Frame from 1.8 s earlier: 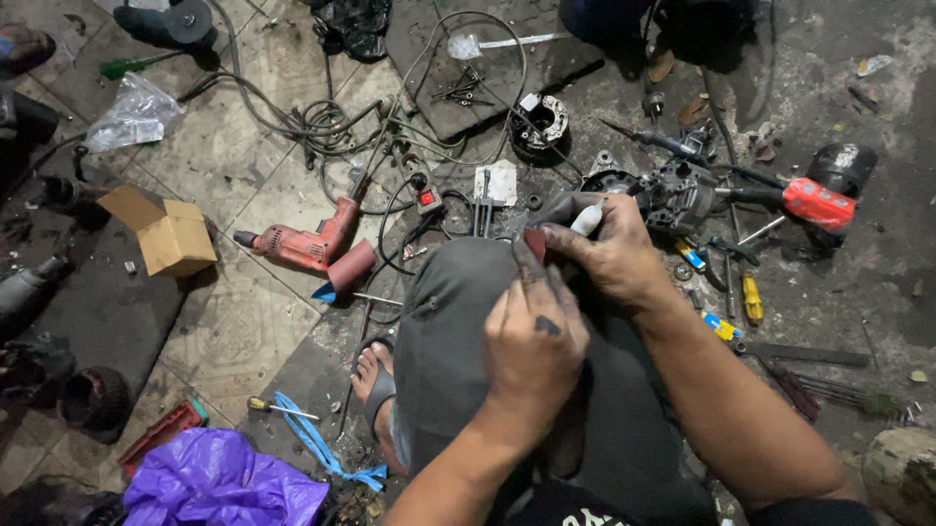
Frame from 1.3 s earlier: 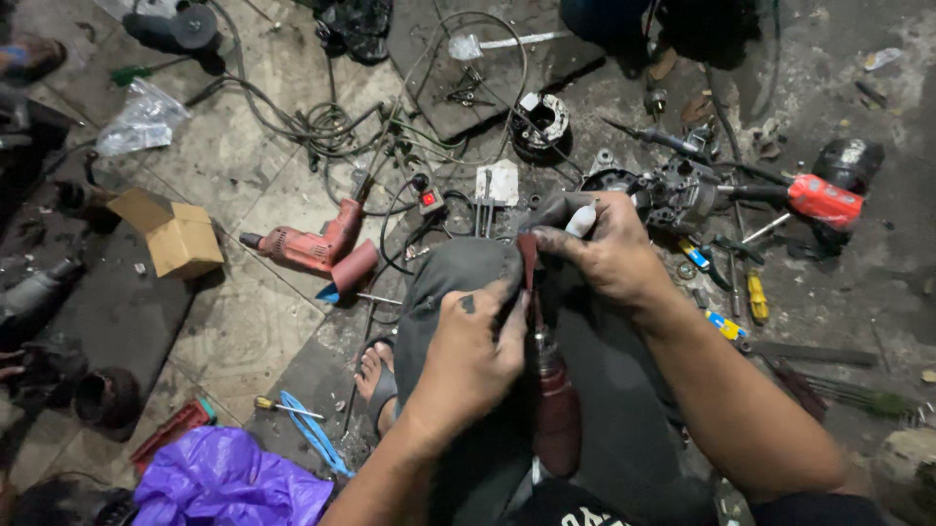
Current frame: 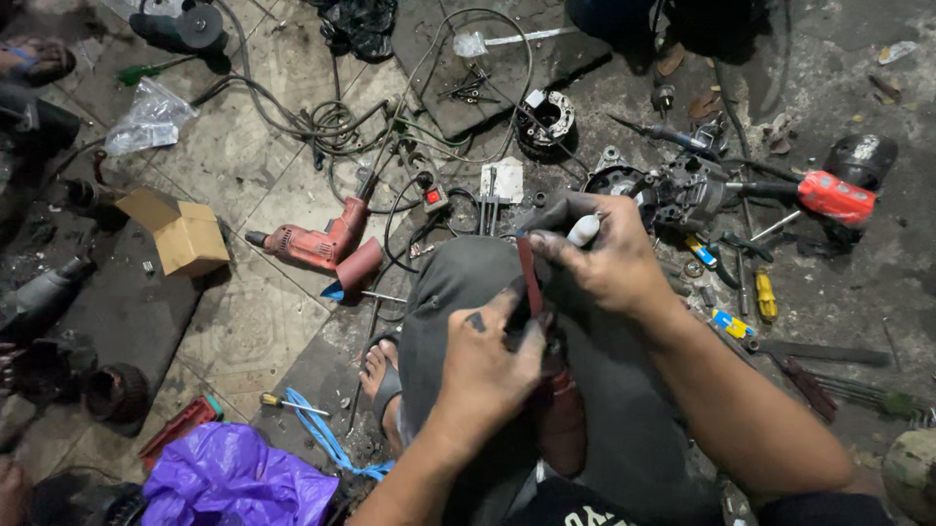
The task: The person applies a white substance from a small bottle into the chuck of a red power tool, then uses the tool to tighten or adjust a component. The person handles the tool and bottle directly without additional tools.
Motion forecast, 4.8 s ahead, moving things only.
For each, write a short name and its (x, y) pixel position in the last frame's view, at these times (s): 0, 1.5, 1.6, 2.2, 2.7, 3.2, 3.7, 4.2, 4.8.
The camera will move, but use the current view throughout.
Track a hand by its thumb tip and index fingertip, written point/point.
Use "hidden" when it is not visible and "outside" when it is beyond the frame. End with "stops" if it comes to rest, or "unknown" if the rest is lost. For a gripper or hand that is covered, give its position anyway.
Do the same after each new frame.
small white glue bottle: (584, 231) (548, 289) (548, 290) (539, 303) (536, 309) (541, 306) (538, 306) (569, 271) (540, 279)
dark red power drill with metal chuck: (557, 409) (539, 404) (539, 405) (540, 405) (539, 408) stops
rolled red sandpaper strip with blue backing: (529, 275) (488, 286) stops
left hand: (540, 321)/(536, 297) (509, 332)/(507, 310) (508, 334)/(507, 309) (509, 335)/(507, 306) (508, 339)/(508, 310) (508, 339)/(509, 315) stops
right hand: (535, 241)/(539, 237) (571, 301)/(550, 269) (574, 300)/(551, 269) (573, 322)/(547, 284) (570, 336)/(547, 297) (575, 333)/(552, 290) (573, 331)/(544, 289) (564, 300)/(556, 249) (506, 320)/(516, 300)

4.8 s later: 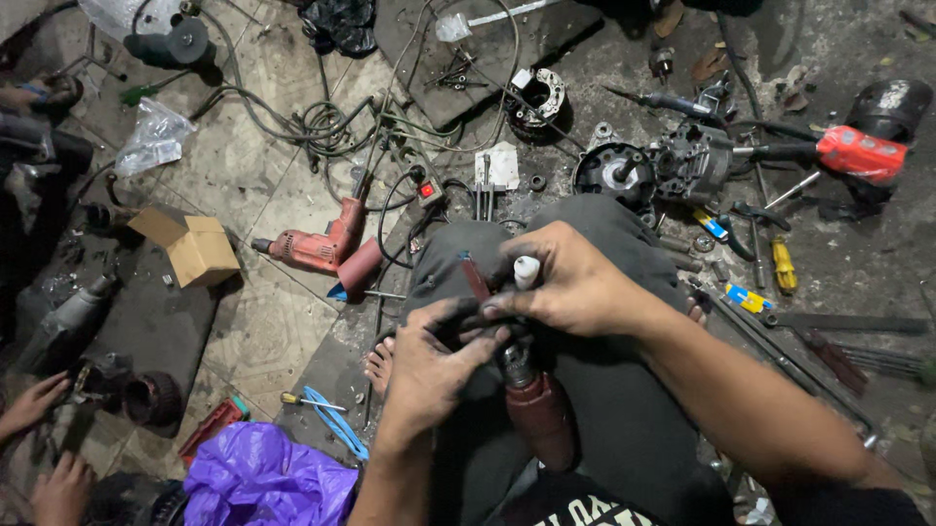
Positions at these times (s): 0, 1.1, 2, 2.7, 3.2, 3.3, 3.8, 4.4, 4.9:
small white glue bottle: (526, 272) (539, 260) (611, 270) (617, 272) (607, 269) (607, 270) (605, 308) (601, 322) (593, 330)
dark red power drill with metal chuck: (537, 408) (550, 406) (553, 394) (554, 401) (552, 408) (551, 409) (548, 416) (555, 411) (557, 411)
rolled red sandpaper strip with blue backing: (477, 285) (494, 271) (561, 248) (562, 260) (555, 260) (555, 259) (543, 258) (550, 258) (554, 258)
left hand: (500, 339)/(499, 315) (524, 318)/(526, 320) (561, 307)/(577, 310) (566, 316)/(581, 316) (571, 327)/(537, 288) (569, 323)/(539, 285) (556, 321)/(546, 295) (560, 325)/(553, 312) (558, 332)/(558, 308)
right hand: (494, 315)/(503, 294) (504, 296)/(519, 281) (556, 279)/(571, 269) (578, 292)/(576, 273) (567, 292)/(567, 277) (568, 293)/(568, 269) (613, 331)/(610, 298) (606, 349)/(604, 306) (598, 362)/(595, 311)

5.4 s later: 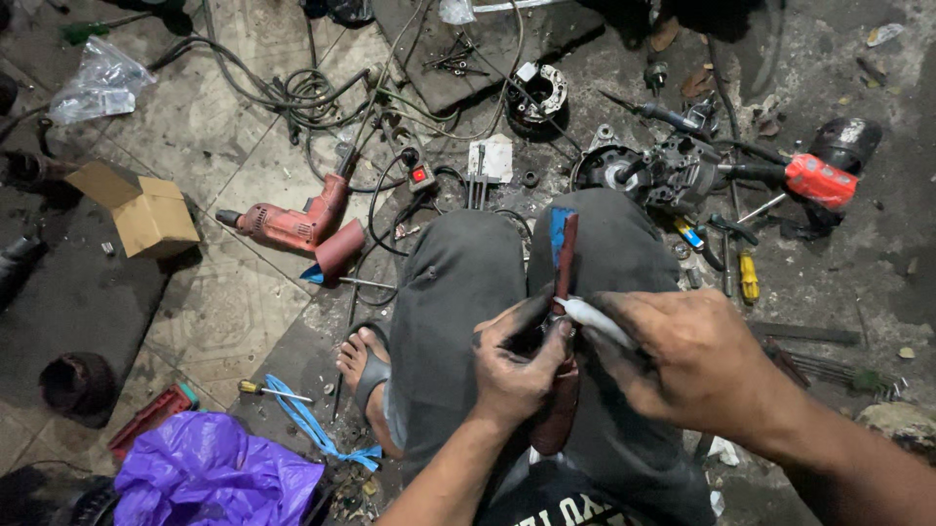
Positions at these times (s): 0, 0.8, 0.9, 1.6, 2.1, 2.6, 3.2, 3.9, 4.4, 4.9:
small white glue bottle: (595, 320) (620, 306) (642, 284) (621, 268) (620, 266) (619, 263) (613, 269) (618, 262) (622, 262) (619, 270)
dark red power drill with metal chuck: (559, 405) (558, 412) (559, 420) hidden hidden hidden hidden (561, 402) (547, 385) (550, 389)
left hand: (567, 325)/(562, 300) (570, 323)/(569, 302) (566, 324)/(556, 285) (576, 335)/(552, 282) (575, 333)/(554, 280) (580, 337)/(553, 282) (572, 345)/(548, 293) (549, 324)/(544, 284) (545, 293)/(541, 282) (558, 292)/(563, 263)
right hand: (599, 349)/(590, 307) (621, 326)/(624, 287) (642, 304)/(648, 264) (577, 281)/(579, 272) (582, 290)/(581, 271) (574, 286)/(576, 275) (572, 289)/(571, 279) (581, 288)/(571, 263) (595, 287)/(595, 257) (626, 300)/(623, 262)

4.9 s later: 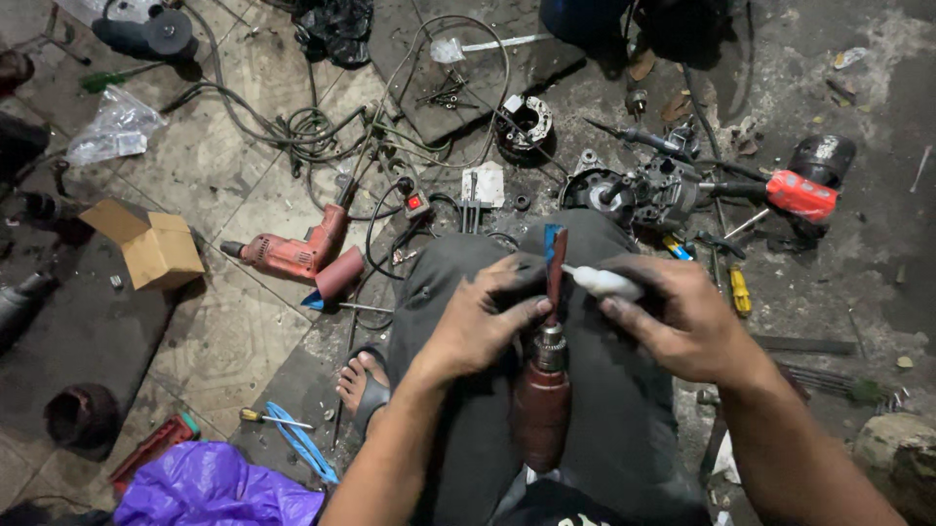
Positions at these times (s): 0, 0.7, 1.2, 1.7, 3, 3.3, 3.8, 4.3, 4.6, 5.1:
small white glue bottle: (604, 283) (623, 292) (619, 285) (615, 286) (613, 268) (613, 270) (617, 263) (652, 230) (614, 234) (615, 229)
dark red power drill with metal chuck: (543, 402) (553, 429) (555, 430) (557, 437) stops
left hand: (546, 306)/(550, 279) (561, 314)/(571, 282) (565, 296)/(559, 257) (563, 309)/(547, 253) (561, 300)/(553, 252) (564, 306)/(547, 247) (565, 303)/(547, 244) (570, 305)/(548, 253) stops
right hand: (612, 312)/(608, 276) (625, 311)/(625, 280) (615, 303)/(615, 274) (618, 309)/(617, 274) (614, 291)/(613, 261) (611, 289)/(612, 269) (611, 279)/(614, 261) (632, 254)/(625, 215) (567, 246)/(567, 239) (568, 246)/(568, 241)

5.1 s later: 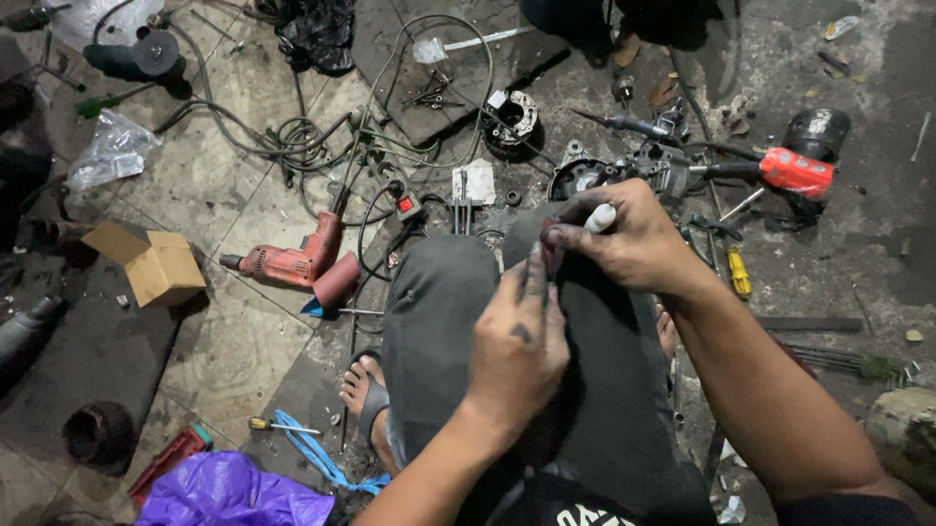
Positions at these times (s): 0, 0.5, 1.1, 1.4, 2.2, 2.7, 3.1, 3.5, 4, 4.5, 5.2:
small white glue bottle: (600, 219) (599, 217) (601, 221) (613, 231) (614, 236) (605, 240) (604, 243) (595, 248) (587, 246) (593, 241) (596, 220)
dark red power drill with metal chuck: (547, 432) (535, 395) (539, 401) (537, 401) (533, 400) (536, 401) (541, 409) (541, 411) stops
rolled red sandpaper strip with blue backing: (551, 254) (546, 270) (549, 262) (546, 248) (537, 269) (537, 263) (536, 259) (536, 259) (534, 259) (533, 259) (530, 250)
left hand: (553, 300)/(538, 245) (543, 256)/(544, 250) (548, 257)/(534, 237) (545, 262)/(542, 262) (532, 264)/(548, 266) (538, 281)/(549, 275) (535, 286)/(530, 240) (533, 285)/(528, 236) (529, 283)/(526, 233) (530, 286)/(525, 236) (542, 296)/(517, 234)
right hand: (554, 239)/(554, 234) (554, 238)/(556, 234) (552, 240)/(551, 231) (567, 243)/(561, 228) (571, 255)/(571, 228) (581, 260)/(577, 227) (600, 265)/(597, 236) (594, 267)/(596, 241) (585, 272)/(584, 237) (581, 255)/(583, 240) (559, 242)/(564, 216)

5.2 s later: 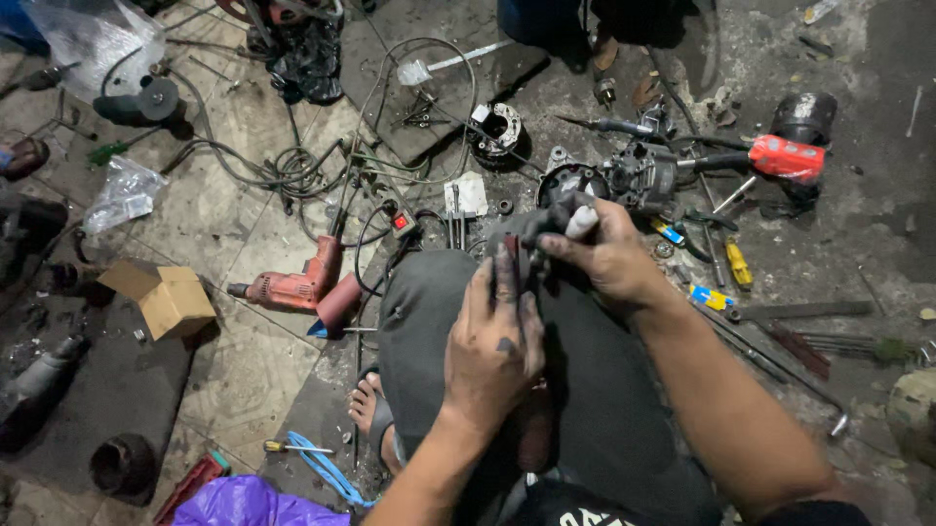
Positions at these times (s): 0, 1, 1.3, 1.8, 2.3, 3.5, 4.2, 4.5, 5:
small white glue bottle: (581, 222) (553, 215) (572, 190) (709, 259) (800, 258) (794, 268) (804, 260) stops
dark red power drill with metal chuck: (537, 421) (526, 405) (527, 405) (525, 404) (520, 411) (531, 398) stops
rolled red sandpaper strip with blue backing: (512, 257) (516, 277) (516, 273) (514, 274) (502, 279) (525, 265) stops
left hand: (528, 301)/(496, 242) (506, 249)/(500, 243) (511, 255)/(506, 247) (513, 260)/(509, 258) (507, 270)/(499, 263) (529, 255)/(526, 247) stops
right hand: (546, 246)/(549, 220) (521, 239)/(538, 214) (528, 223)/(540, 212) (661, 266)/(663, 253) (772, 251)/(790, 247) (773, 252)/(808, 267) (784, 254)/(824, 272) (782, 256)/(819, 265) (793, 253)/(830, 240)

